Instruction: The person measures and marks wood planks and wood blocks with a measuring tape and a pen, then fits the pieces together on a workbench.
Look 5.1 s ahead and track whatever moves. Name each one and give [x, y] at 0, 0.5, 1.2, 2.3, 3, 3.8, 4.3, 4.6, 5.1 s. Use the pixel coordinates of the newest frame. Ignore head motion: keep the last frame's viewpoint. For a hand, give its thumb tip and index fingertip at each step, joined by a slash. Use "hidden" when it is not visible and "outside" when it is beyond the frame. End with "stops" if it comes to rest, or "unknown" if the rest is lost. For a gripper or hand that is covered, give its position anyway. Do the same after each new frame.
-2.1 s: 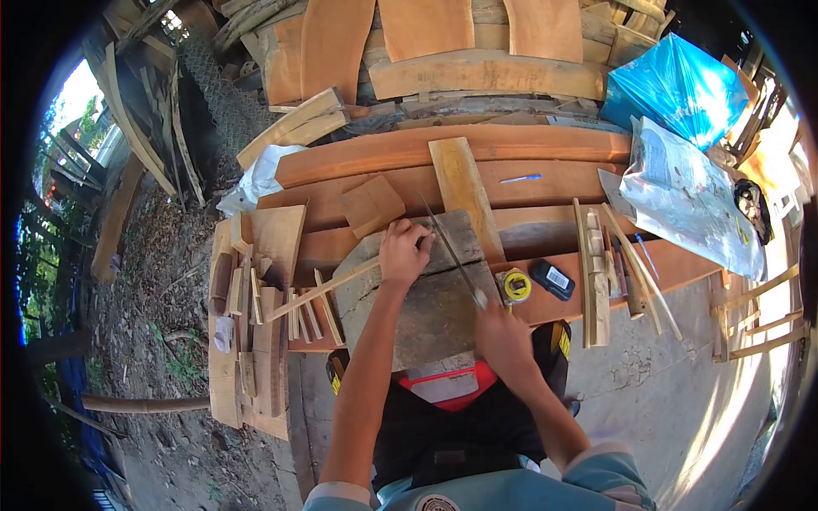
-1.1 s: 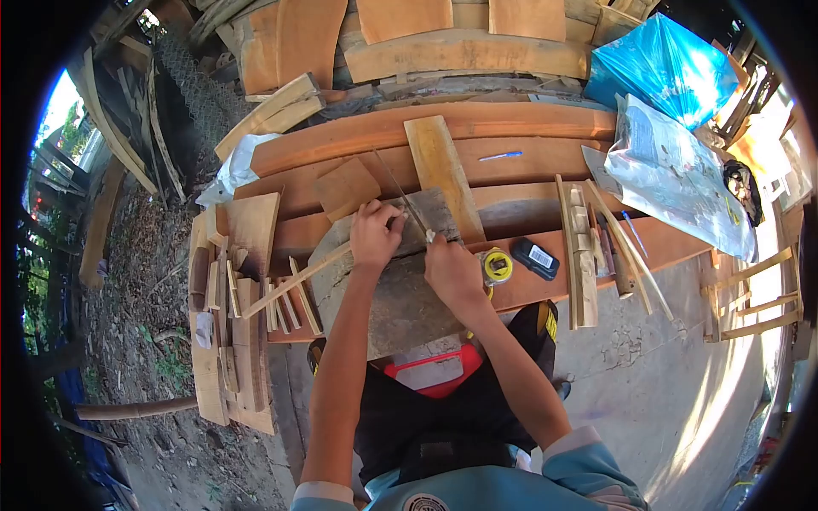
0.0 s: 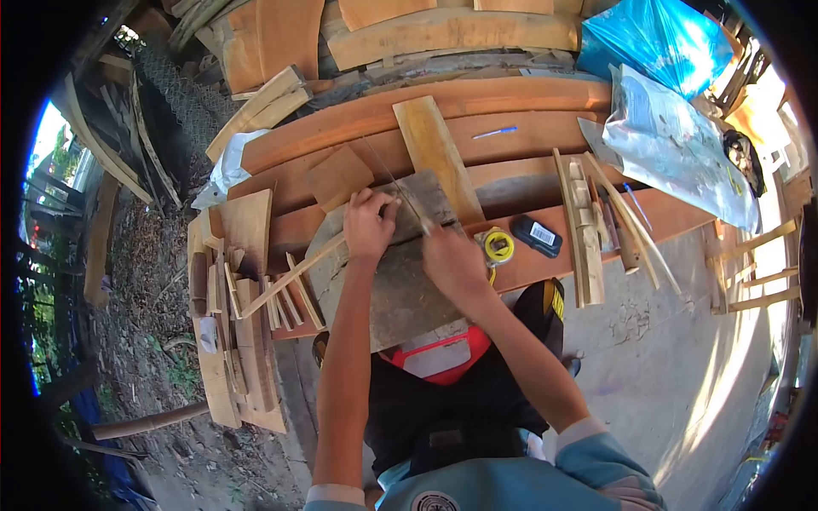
flat metal file with white wrapped grip: [401, 192] [462, 233] [431, 233] [413, 217] [416, 218] [402, 212] [389, 182] [421, 233] [398, 191]
right hand: [435, 254]/[436, 243] [500, 316]/[513, 323] [472, 303]/[484, 311] [442, 269]/[446, 262] [457, 273]/[469, 278] [428, 276]/[435, 271] [421, 233]/[427, 237] [450, 281]/[452, 272] [433, 240]/[444, 242]

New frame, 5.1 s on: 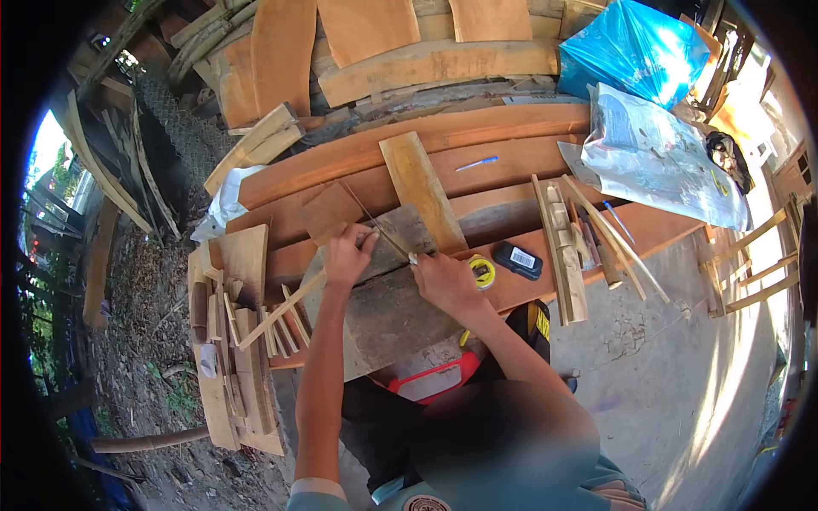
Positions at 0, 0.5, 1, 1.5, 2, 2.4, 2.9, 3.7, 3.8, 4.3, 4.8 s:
long thin wooden stick: [309, 285] [303, 290] [314, 289] [308, 293] [308, 291] [309, 292] [312, 293] [321, 288] [318, 290] [315, 292] [315, 312]
flat metal file with white wrapped grip: [380, 225] [387, 233] [386, 228] [382, 224] [377, 218] [375, 216] [511, 255] [628, 223] [629, 220] [629, 219] [626, 231]
chisel with round wooden handle: [605, 258] [605, 258] [605, 258] [605, 258] [605, 258] [605, 258] [605, 258] [605, 258] [605, 258] [604, 249] [633, 254]
left hand: [372, 236]/[365, 235] [369, 233]/[365, 234] [371, 249]/[370, 245] [378, 243]/[375, 236] [378, 242]/[375, 237] [375, 243]/[372, 239] [377, 243]/[377, 236] [377, 243]/[373, 235] [377, 244]/[372, 237] [376, 245]/[372, 237] [389, 267]/[392, 260]
right hand: [413, 268]/[424, 270] [435, 266]/[442, 268] [423, 286]/[435, 292] [413, 274]/[425, 280] [402, 264]/[412, 270] [397, 258]/[407, 263] [511, 304]/[517, 303] [618, 260]/[629, 250] [605, 256]/[613, 243] [596, 248]/[607, 250] [628, 252]/[635, 236]

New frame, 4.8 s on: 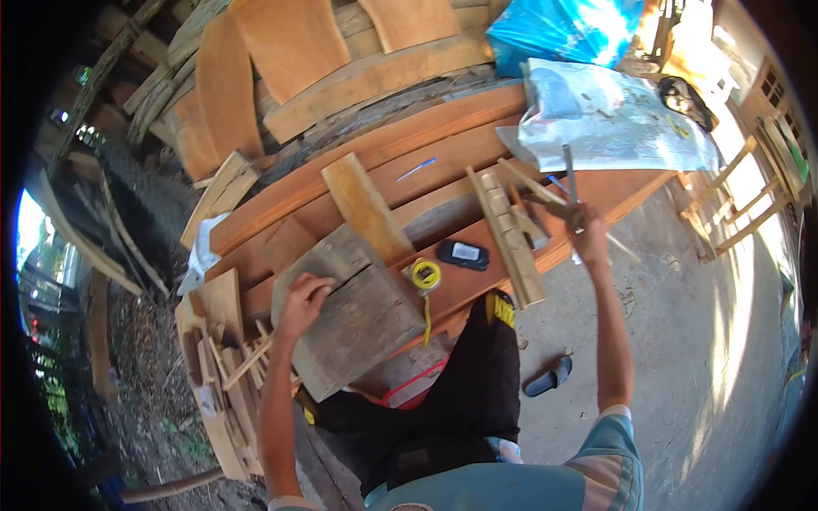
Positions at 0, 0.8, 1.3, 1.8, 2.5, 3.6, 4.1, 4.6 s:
chisel with round wooden handle: [576, 222] [355, 265] [338, 270] [349, 261] [345, 260] [341, 267] [337, 260] [332, 282]
notched pale wooden block: [509, 239] [509, 239] [509, 239] [509, 239] [509, 239] [386, 288] [446, 252] [304, 287]
left hand: [328, 287]/[330, 280] [337, 305]/[332, 303] [335, 308]/[332, 301] [332, 305]/[330, 282] [347, 298]/[343, 284] stops
right hand: [572, 221]/[575, 203] [336, 265]/[343, 243] [326, 277]/[327, 254] [317, 279]/[321, 259] [413, 257]/[428, 223] [491, 414]/[490, 338] [468, 420]/[478, 346] [402, 390]/[368, 317]

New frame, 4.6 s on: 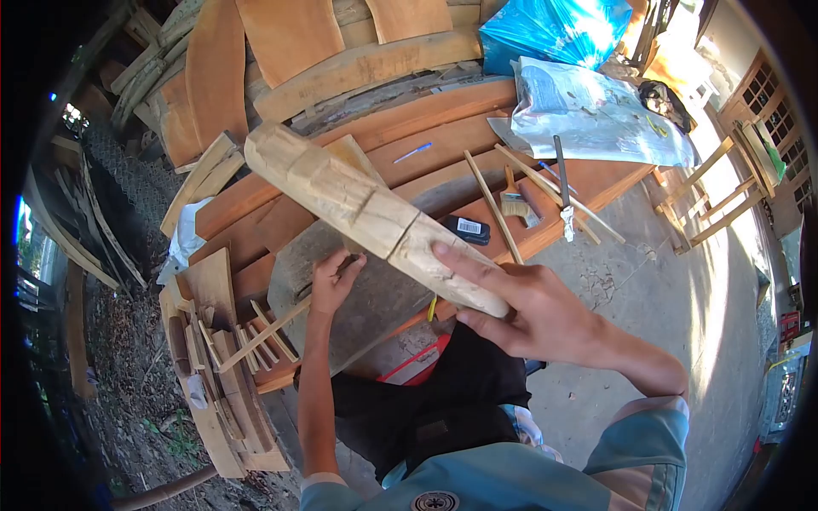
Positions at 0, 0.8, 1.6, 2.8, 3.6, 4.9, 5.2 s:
chisel with round wooden handle: [354, 244] [350, 240] [314, 221] hidden [291, 225] [256, 246] [262, 239]
notched pale wooden block: [373, 217] [351, 186] [446, 181] [370, 181] [397, 155] [395, 210] [378, 239]
left hand: [360, 260]/[358, 253] [359, 261]/[356, 251] [350, 255]/[349, 254] [349, 260]/[342, 249] [342, 252]/[346, 249] [341, 265]/[337, 259] [338, 257]/[335, 257]
right hand: [471, 319]/[450, 239] [467, 323]/[451, 226] [498, 289]/[502, 222] [506, 316]/[500, 236] [508, 294]/[500, 196] [511, 319]/[504, 247] [491, 324]/[464, 259]

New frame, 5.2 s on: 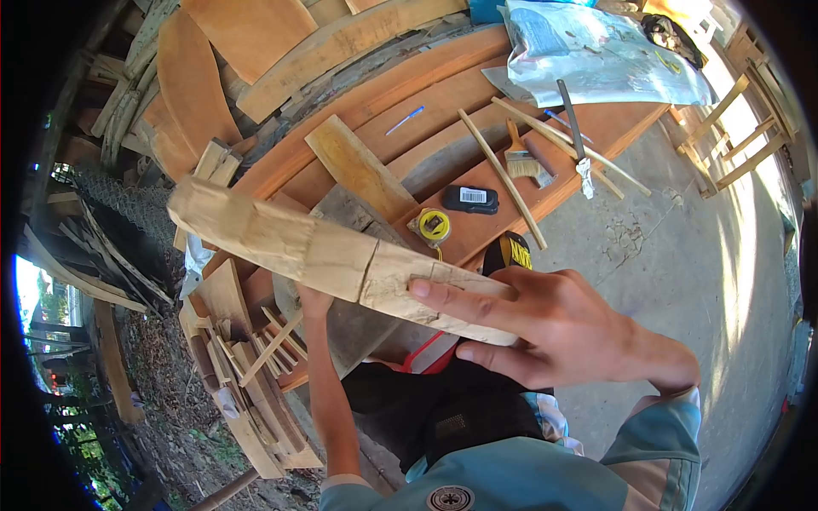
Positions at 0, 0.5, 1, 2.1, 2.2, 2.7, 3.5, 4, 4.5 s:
chisel with round wooden handle: [251, 252] [256, 238] [262, 224] [282, 202] [285, 198] [347, 172] [474, 168] stops
notched pale wooden block: [335, 259] [289, 250] [552, 186] [508, 171] [505, 165] [514, 174] stops
dark brown sandpaper roll: [539, 155] [539, 155] [539, 155] [539, 155] [539, 155] [539, 155] [539, 155] [541, 152] [604, 148]
left hand: [329, 258]/[326, 258] [321, 261]/[317, 267] [321, 247]/[323, 247] [321, 245]/[332, 242] [327, 243]/[336, 240] [333, 252]/[339, 244] [343, 273]/[346, 261] [347, 280]/[343, 271] [332, 263]/[339, 258]
right hand: [476, 355]/[422, 290] [456, 362]/[377, 293] [563, 251]/[578, 209] [526, 218]/[529, 175] [532, 213]/[536, 173] [336, 202]/[353, 197] [491, 189]/[495, 178] [549, 166]/[546, 144] [604, 155]/[612, 142]

